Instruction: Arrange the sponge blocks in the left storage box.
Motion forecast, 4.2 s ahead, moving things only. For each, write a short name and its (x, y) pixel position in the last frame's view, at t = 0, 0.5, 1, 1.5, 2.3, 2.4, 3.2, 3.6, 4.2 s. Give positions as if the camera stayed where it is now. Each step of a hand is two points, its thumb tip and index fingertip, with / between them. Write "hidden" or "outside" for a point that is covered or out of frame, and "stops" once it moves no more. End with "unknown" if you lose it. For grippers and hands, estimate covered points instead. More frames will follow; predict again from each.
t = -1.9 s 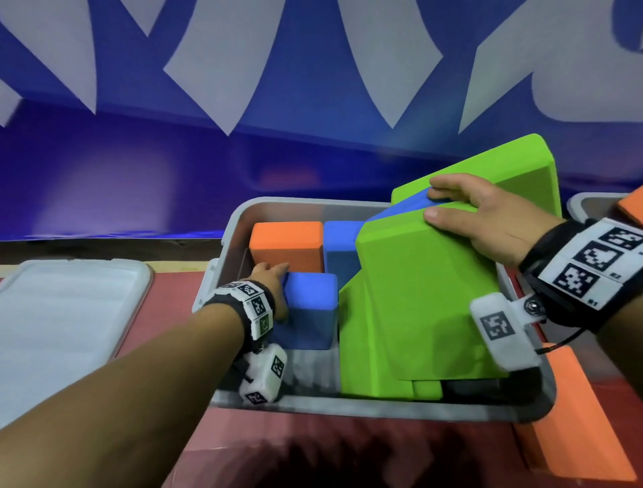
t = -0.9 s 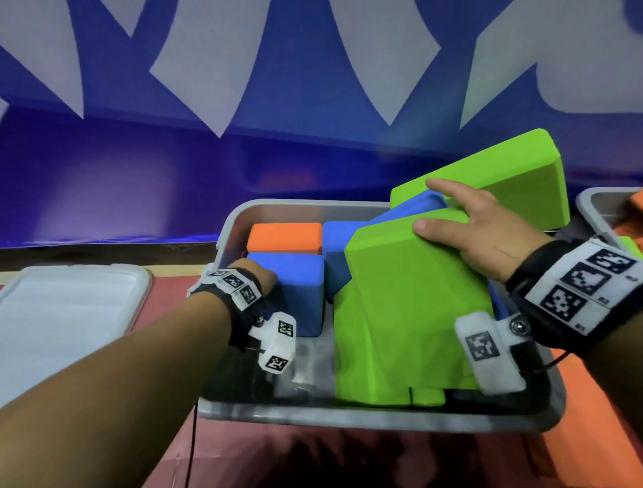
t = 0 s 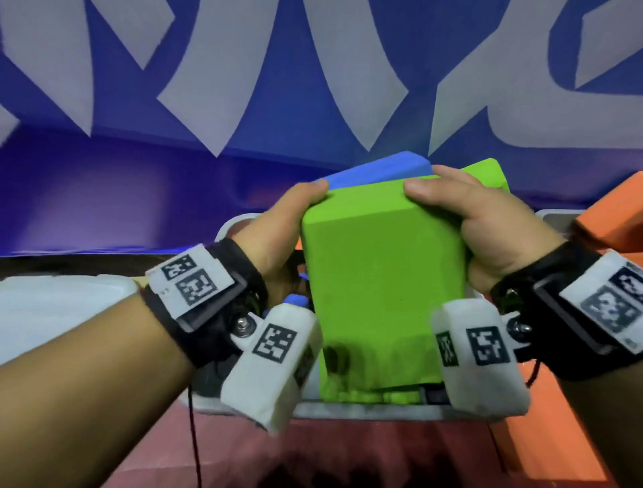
green sponge block: (385, 287) (276, 332) (273, 308) (276, 307) (274, 364) (274, 364) (274, 364) (274, 364) (280, 371)
blue sponge block: (377, 171) (265, 227) (263, 215) (269, 219) (265, 310) (268, 310) (278, 320) stops
green sponge block: (352, 396) (352, 396) (352, 396) (352, 396) (352, 396) (352, 396) (352, 396) (340, 339) (340, 340)
left hand: (332, 193)/(345, 225) (245, 222)/(233, 250) (239, 213)/(238, 235) (243, 207)/(247, 236) (237, 282)/(232, 276) (251, 298)/(247, 296) (259, 349)/(255, 311) (247, 340)/(255, 317) (286, 355)/(283, 342)
right hand: (406, 194)/(415, 170) (298, 229)/(284, 248) (297, 218)/(287, 227) (294, 218)/(297, 223) (287, 302)/(309, 309) (285, 299)/(311, 309) (293, 321)/(312, 334) (346, 313)/(373, 312) (334, 320)/(370, 315)

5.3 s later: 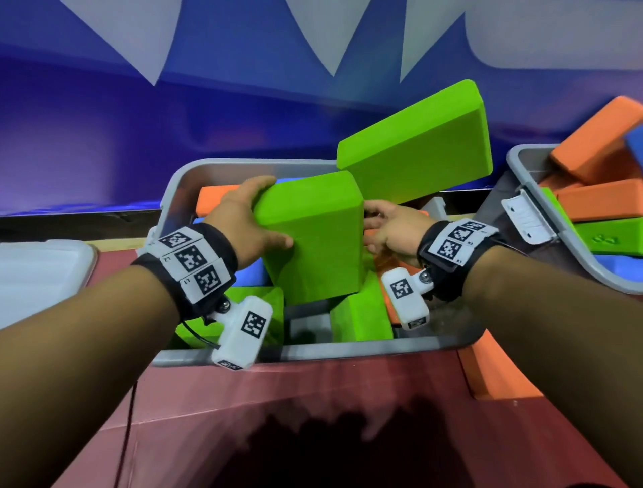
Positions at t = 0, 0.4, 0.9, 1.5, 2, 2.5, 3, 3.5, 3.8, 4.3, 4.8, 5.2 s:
green sponge block: (313, 237) (301, 198) (284, 179) (271, 152) (327, 181) (335, 174) (326, 222) (324, 227) (322, 229) stops
green sponge block: (362, 314) (351, 306) (345, 289) (353, 271) (426, 234) (462, 134) (465, 157) (323, 262) (330, 258) (333, 284) (332, 287) (323, 275)
left hand: (293, 240)/(273, 178) (289, 215)/(259, 144) (267, 200)/(226, 137) (256, 177)/(210, 111) (320, 166)/(276, 102) (318, 176)/(287, 108) (306, 223)/(285, 172) (274, 225)/(281, 245) (300, 221)/(273, 238) (309, 282)/(279, 262) (308, 295)/(298, 264) (309, 303)/(309, 265)
right hand: (376, 250)/(359, 216) (350, 270)/(357, 265) (324, 280)/(343, 271) (347, 255)/(383, 241) (420, 213)/(459, 191) (501, 138)/(483, 124) (539, 153)/(477, 120) (363, 294)/(358, 241) (357, 303)/(354, 263) (373, 316)/(374, 314) (349, 269)/(371, 281) (356, 234)/(362, 252)

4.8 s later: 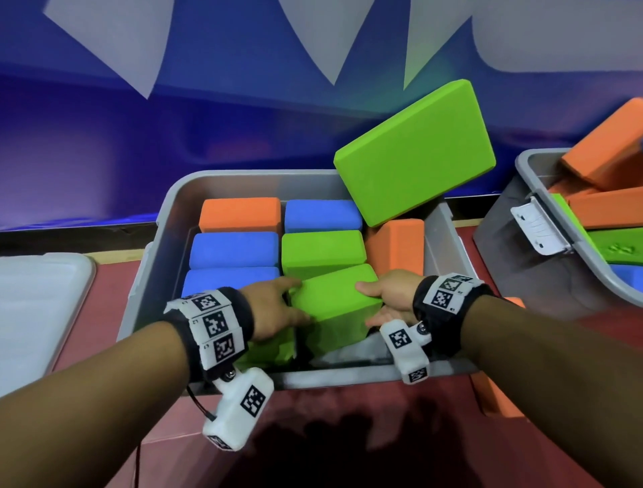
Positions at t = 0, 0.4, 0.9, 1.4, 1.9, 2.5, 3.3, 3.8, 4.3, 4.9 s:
green sponge block: (336, 305) (326, 292) (326, 291) (326, 293) (324, 288) (322, 283) stops
green sponge block: (415, 153) (415, 153) (414, 150) (408, 127) (343, 295) (340, 340) (341, 325) (338, 322) (348, 325) (369, 323)
orange sponge block: (398, 254) (398, 254) (398, 254) (398, 254) (398, 254) (398, 254) (385, 264) (386, 241) (390, 244) (384, 234)
left hand: (311, 315)/(300, 280) (312, 323)/(312, 281) (309, 325)/(310, 278) (309, 327)/(305, 277) (285, 341)/(292, 298) (270, 339)/(275, 305) (319, 326)/(319, 291) (316, 322)/(321, 297) (336, 320)/(329, 305) (380, 316)/(367, 298)
right hand: (353, 285)/(376, 295) (360, 248)/(366, 266) (425, 170)/(446, 181) (451, 163)/(431, 144) (377, 325)/(375, 242) (351, 355)/(366, 322) (371, 235)/(384, 210) (379, 243)/(409, 213) (377, 272)/(417, 228) (365, 256)/(409, 226)

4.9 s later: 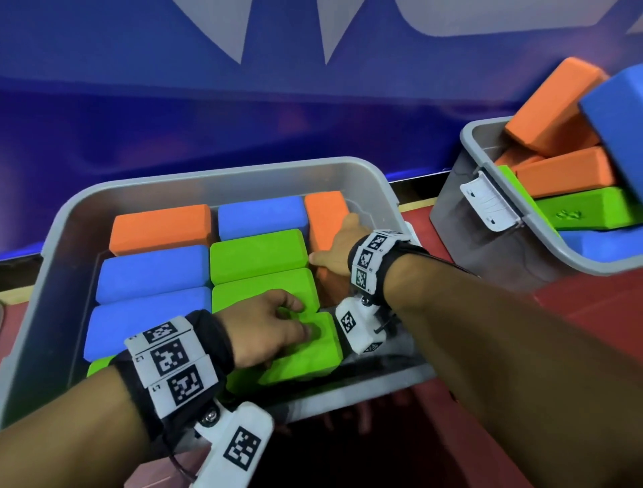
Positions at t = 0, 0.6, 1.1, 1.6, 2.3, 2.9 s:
orange sponge block: (455, 401) (455, 401) (530, 332) (522, 325) (609, 180) hidden
left hand: (320, 334)/(310, 310) (464, 304)/(462, 285) (524, 329)/(509, 310) (534, 339)/(513, 303) (483, 310)/(454, 247) (363, 318)/(343, 262)
right hand: (311, 257)/(356, 218) (473, 259)/(481, 261) (444, 310)/(456, 317) (472, 327)/(471, 302) (476, 186)/(546, 147) (369, 298)/(396, 269)

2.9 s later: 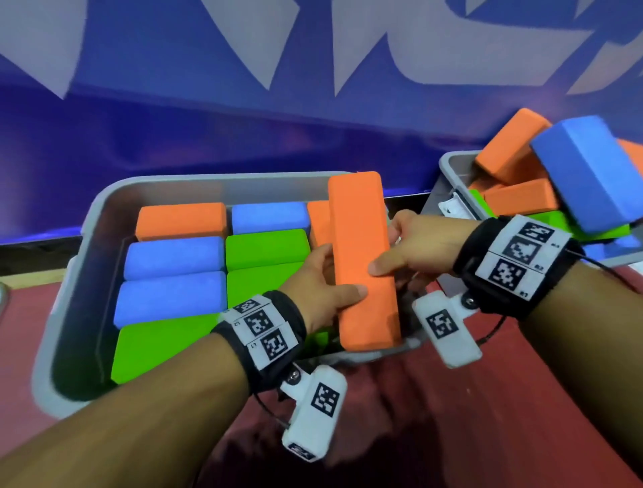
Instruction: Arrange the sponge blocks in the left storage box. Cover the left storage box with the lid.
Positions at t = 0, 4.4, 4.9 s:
light gray plastic lid: (26, 280) (26, 280) outside
left hand: (361, 292)/(346, 250) outside outside
right hand: (368, 275)/(388, 255) outside/(13, 485) outside/(45, 475)

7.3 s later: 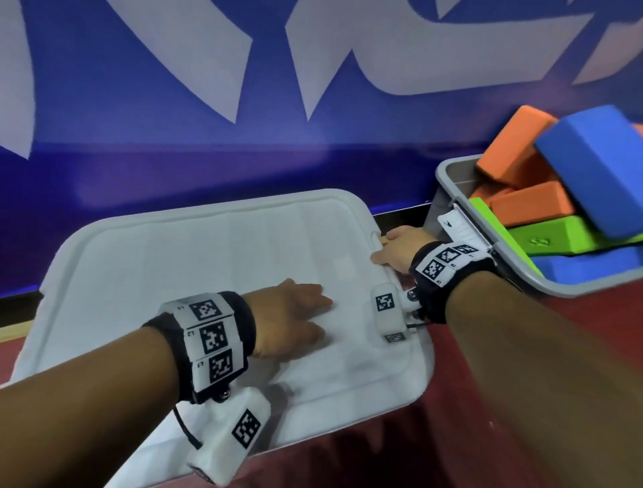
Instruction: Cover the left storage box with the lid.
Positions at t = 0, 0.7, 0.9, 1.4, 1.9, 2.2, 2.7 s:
left hand: (324, 330)/(335, 295) (325, 333)/(337, 303) (326, 339)/(336, 308) (318, 352)/(332, 311) (294, 359)/(315, 317) (179, 318)/(192, 303) (34, 350)/(46, 367)
right hand: (374, 254)/(383, 246) (378, 250)/(399, 256) (371, 257)/(388, 256) (383, 258)/(389, 247) (379, 285)/(393, 281) (245, 273)/(247, 232) (24, 397)/(68, 304)

